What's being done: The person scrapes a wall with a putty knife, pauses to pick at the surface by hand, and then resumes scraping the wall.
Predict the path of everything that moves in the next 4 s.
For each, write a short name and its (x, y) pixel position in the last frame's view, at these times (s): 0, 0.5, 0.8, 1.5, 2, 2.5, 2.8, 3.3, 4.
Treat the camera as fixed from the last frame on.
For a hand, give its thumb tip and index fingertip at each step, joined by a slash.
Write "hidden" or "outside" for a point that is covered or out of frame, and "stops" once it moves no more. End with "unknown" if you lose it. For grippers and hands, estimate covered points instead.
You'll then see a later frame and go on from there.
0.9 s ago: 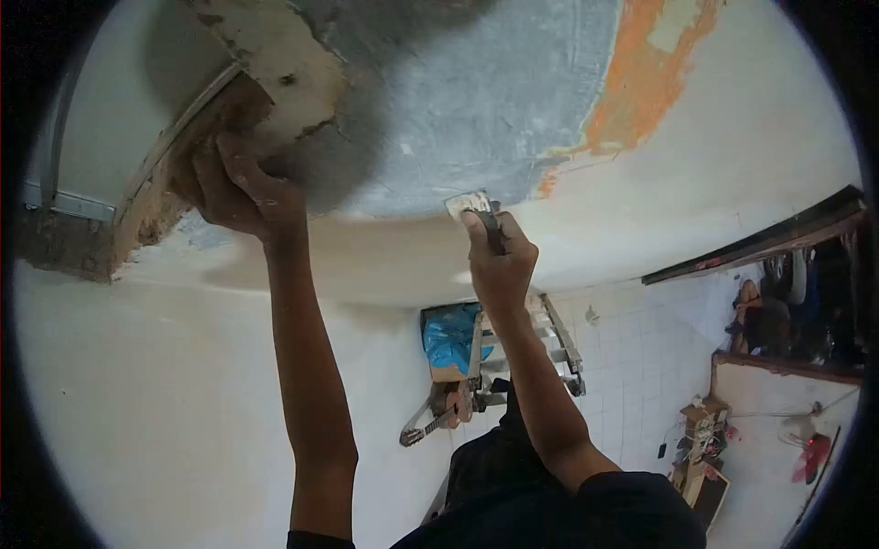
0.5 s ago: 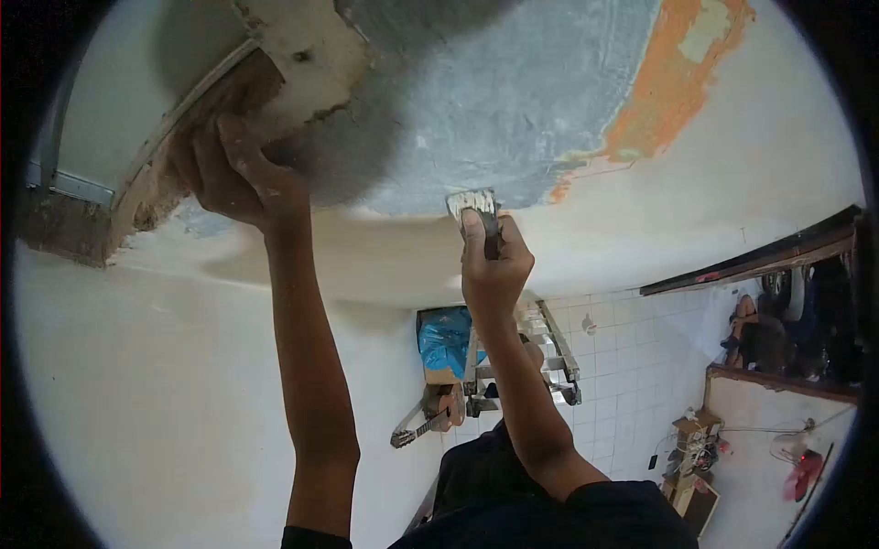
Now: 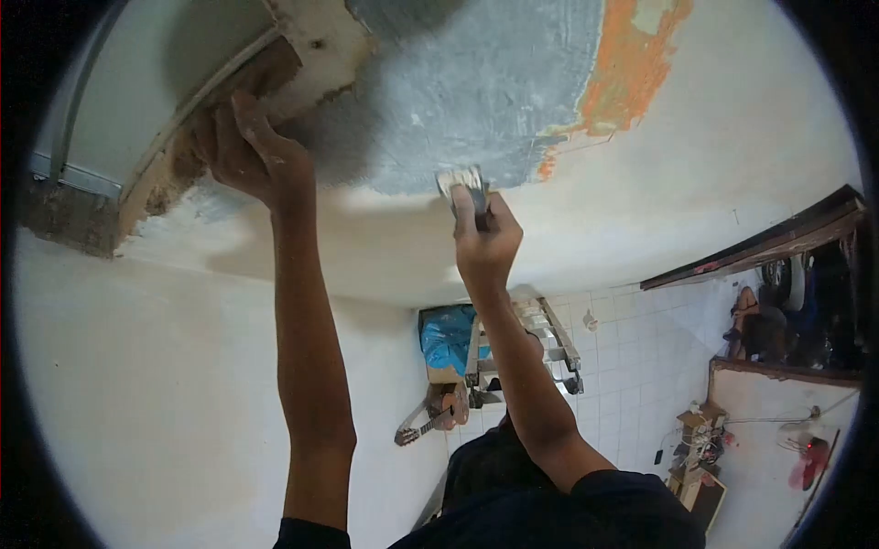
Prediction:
putty knife with dark handle: (470, 194) (461, 191) (429, 127) (552, 211) (500, 216) (529, 192) (545, 189) (502, 209) (533, 178)
left hand: (238, 104)/(261, 95) (247, 101)/(253, 81) (239, 103)/(252, 86) (254, 101)/(261, 85) (260, 108)/(242, 93) (241, 120)/(221, 105) (263, 113)/(239, 90) (254, 109)/(266, 112) (262, 113)/(255, 95)
right hand: (458, 193)/(461, 198) (448, 183)/(446, 196) (414, 142)/(433, 142) (572, 170)/(555, 198) (520, 190)/(502, 211) (554, 170)/(529, 192) (577, 164)/(544, 184) (527, 173)/(505, 201) (572, 145)/(533, 166)

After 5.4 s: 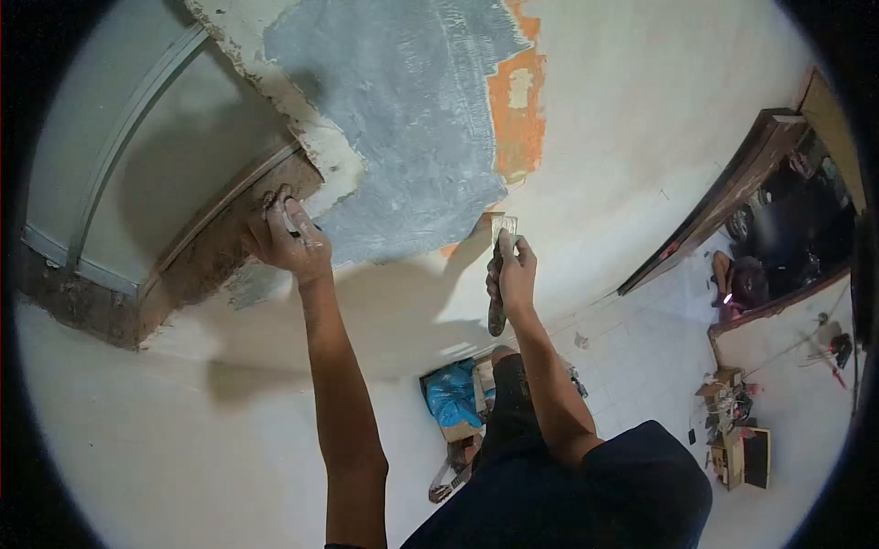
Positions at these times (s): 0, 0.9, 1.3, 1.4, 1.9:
putty knife with dark handle: (500, 262) (522, 218) (520, 218) (521, 217) (524, 230)
right hand: (505, 227)/(500, 246) (517, 200)/(515, 225) (517, 197)/(513, 222) (517, 194)/(514, 221) (520, 198)/(522, 224)

